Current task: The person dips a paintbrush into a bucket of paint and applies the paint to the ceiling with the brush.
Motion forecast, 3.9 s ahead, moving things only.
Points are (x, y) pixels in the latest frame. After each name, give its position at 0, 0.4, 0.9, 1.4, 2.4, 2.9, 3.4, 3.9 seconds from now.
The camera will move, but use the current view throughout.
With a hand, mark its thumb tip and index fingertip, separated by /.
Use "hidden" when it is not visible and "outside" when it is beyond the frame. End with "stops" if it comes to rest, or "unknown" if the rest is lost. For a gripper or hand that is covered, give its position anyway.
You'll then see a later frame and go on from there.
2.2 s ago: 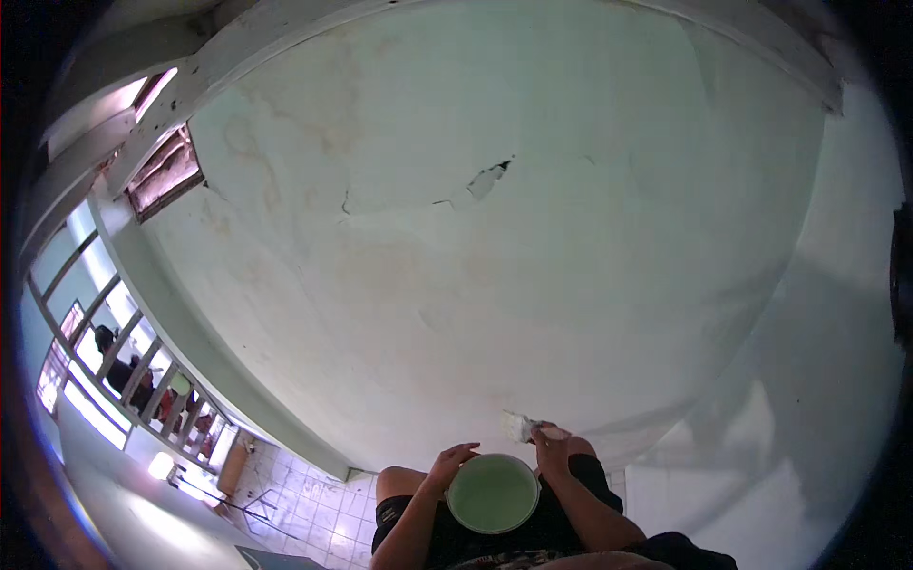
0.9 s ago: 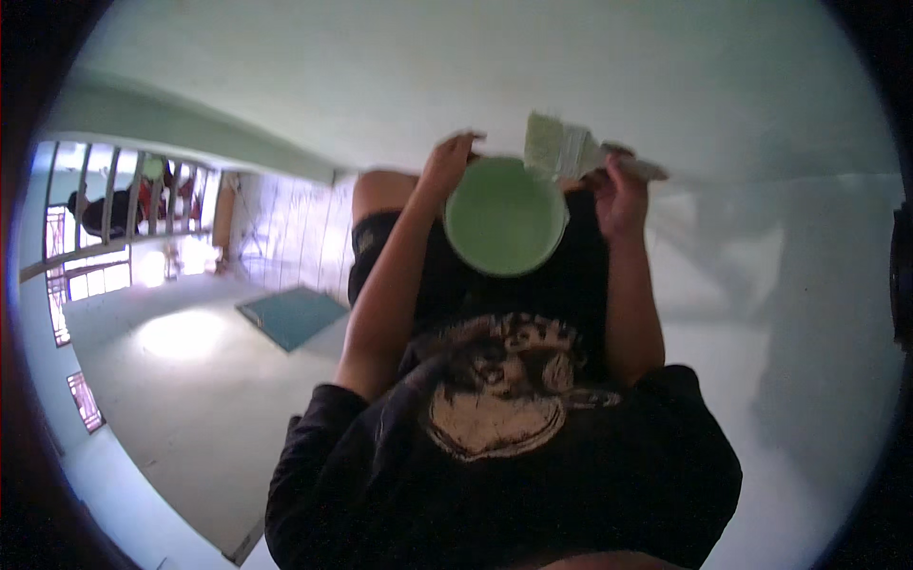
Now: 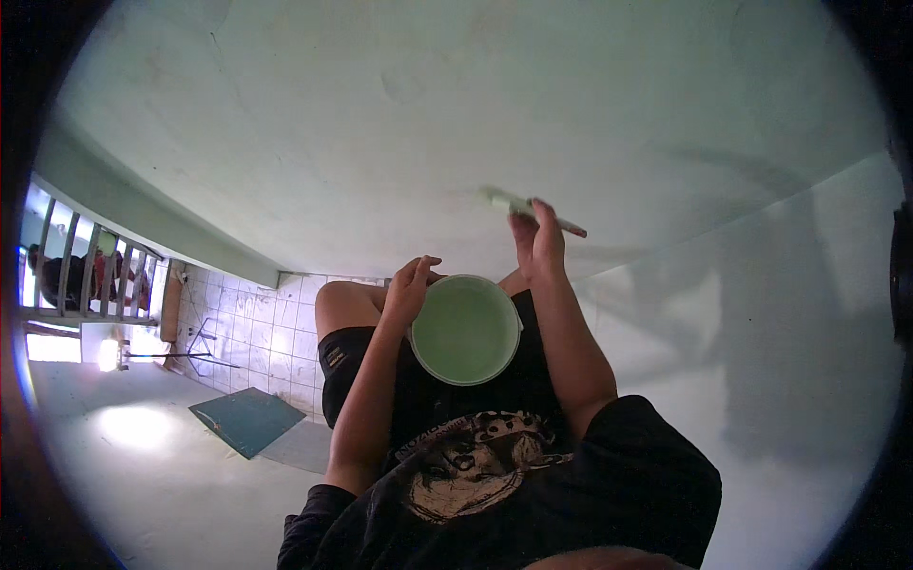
white paintbrush: (528, 212) (525, 125) (533, 112) (515, 172) (456, 316) (456, 319) (454, 320) (479, 308)
right hand: (537, 202)/(533, 200) (509, 133)/(532, 135) (524, 99)/(537, 107) (508, 170)/(515, 173) (458, 325)/(452, 317) (459, 328)/(453, 318) (456, 330)/(452, 321) (484, 316)/(486, 301)

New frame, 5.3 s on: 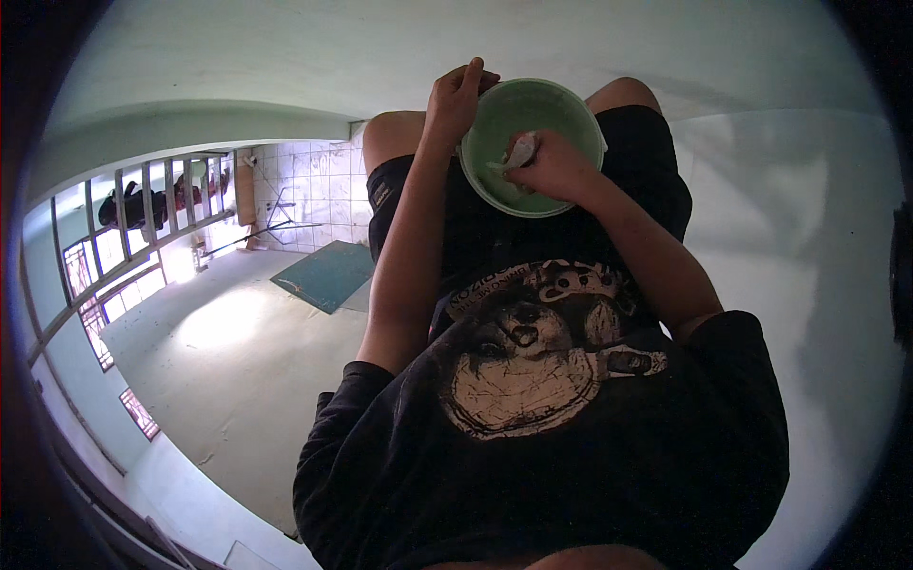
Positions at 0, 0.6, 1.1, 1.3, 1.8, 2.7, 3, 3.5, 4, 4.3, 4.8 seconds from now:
white paintbrush: (516, 158) (548, 132) (577, 123) (593, 84) hidden hidden hidden hidden hidden hidden hidden
left hand: (478, 59)/(492, 78) (485, 55)/(494, 75) (502, 60)/(514, 76) (457, 12)/(469, 8) unknown
right hand: (511, 172)/(516, 158) (544, 143)/(554, 118) (604, 122)/(595, 115) (620, 76)/(613, 80) unknown

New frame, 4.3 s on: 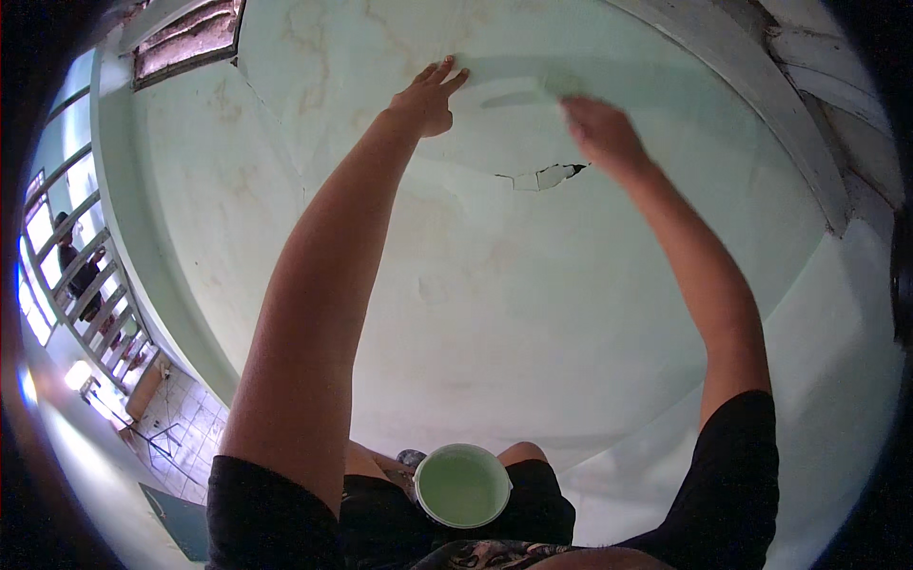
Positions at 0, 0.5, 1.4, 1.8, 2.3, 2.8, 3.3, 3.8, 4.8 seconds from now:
white paintbrush: (566, 97) (581, 51) (579, 74) (516, 232) (588, 12) (567, 78) (527, 182) (574, 55) (497, 278)
left hand: (430, 108)/(467, 68) (426, 109)/(462, 72) (434, 112)/(463, 71) (433, 121)/(457, 76) (422, 114)/(461, 75) (425, 120)/(463, 76) (413, 123)/(452, 83) (414, 119)/(455, 82) (421, 119)/(453, 76)
right hand: (573, 122)/(561, 103) (578, 59)/(576, 47) (576, 85)/(573, 67) (525, 238)/(522, 231) (589, 22)/(588, 13) (578, 104)/(571, 83) (543, 204)/(528, 192) (576, 81)/(566, 62) (502, 300)/(500, 287)

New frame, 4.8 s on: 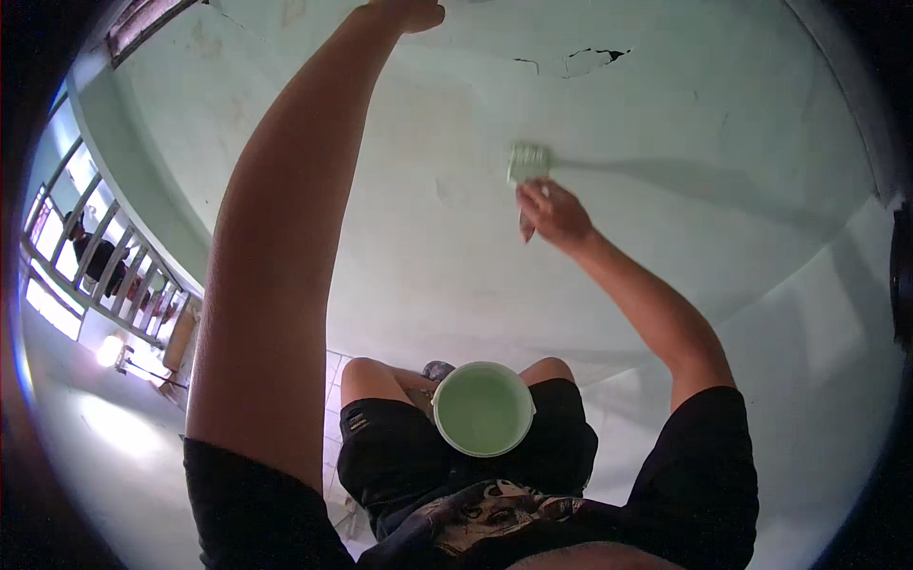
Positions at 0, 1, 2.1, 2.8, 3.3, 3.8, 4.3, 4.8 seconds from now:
white paintbrush: (528, 182) (531, 179) (537, 200) (551, 232) (523, 211) (570, 99) (524, 232) (540, 203)
right hand: (534, 207)/(532, 193) (534, 194)/(533, 185) (536, 204)/(543, 195) (546, 245)/(558, 235) (524, 234)/(520, 211) (569, 128)/(561, 99) (522, 246)/(523, 238) (533, 230)/(529, 208)

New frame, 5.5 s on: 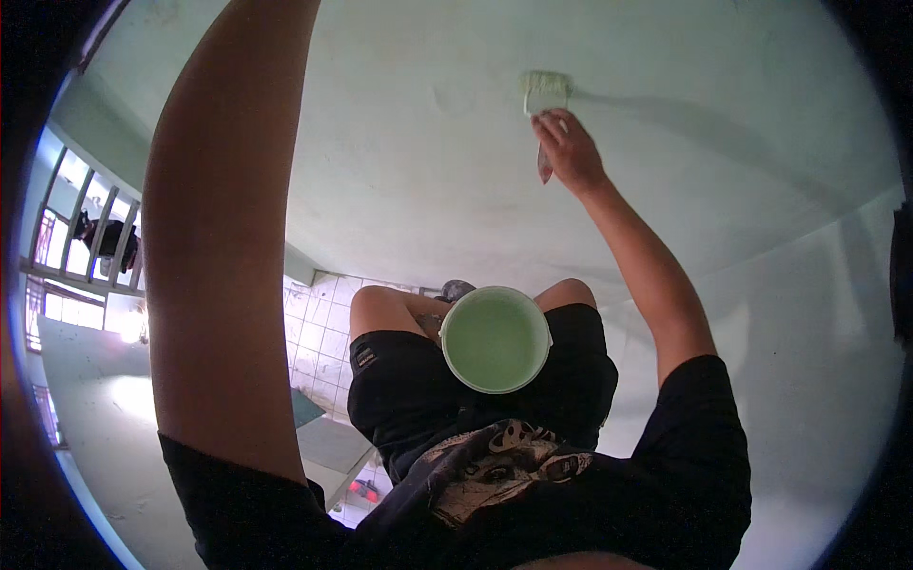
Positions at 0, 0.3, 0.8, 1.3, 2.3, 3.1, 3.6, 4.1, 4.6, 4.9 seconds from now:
white paintbrush: (545, 114) (542, 189) (550, 141) (515, 174) (545, 234) (536, 264) (555, 250) (552, 58) (534, 132) (582, 9)
right hand: (543, 146)/(536, 121) (537, 182)/(543, 177) (540, 141)/(549, 143) (498, 164)/(513, 168) (539, 236)/(552, 228) (545, 273)/(544, 262) (563, 255)/(562, 247) (549, 94)/(548, 66) (542, 138)/(533, 131) (577, 52)/(565, 15)

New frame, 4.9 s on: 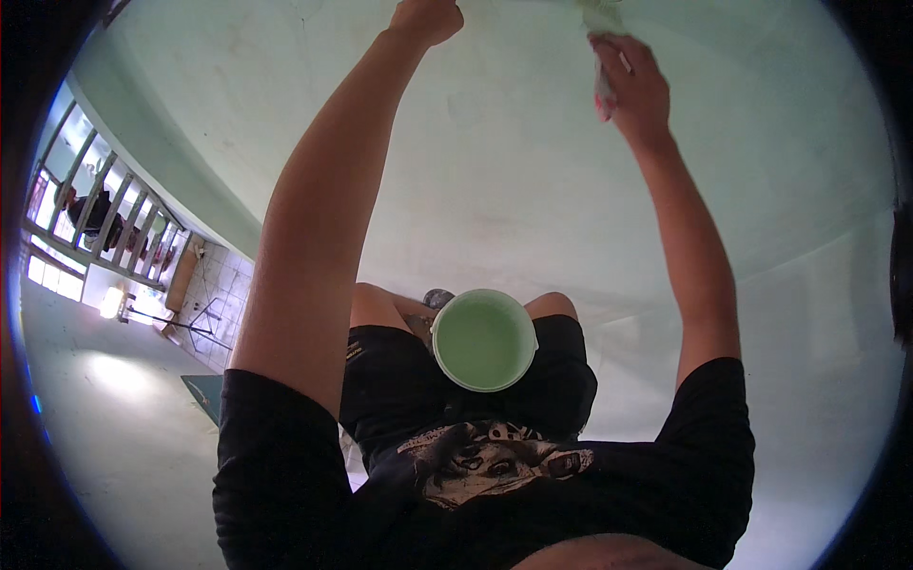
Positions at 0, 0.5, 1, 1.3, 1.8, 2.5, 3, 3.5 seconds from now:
white paintbrush: (603, 43) (549, 146) (566, 115) (579, 65) outside outside outside outside
left hand: (439, 2)/outside (444, 15)/outside (439, 15)/outside (445, 28)/outside (442, 7)/outside outside outside outside
right hand: (593, 80)/(588, 47) (554, 164)/(546, 147) (566, 140)/(558, 121) (595, 83)/(585, 74) outside outside outside outside

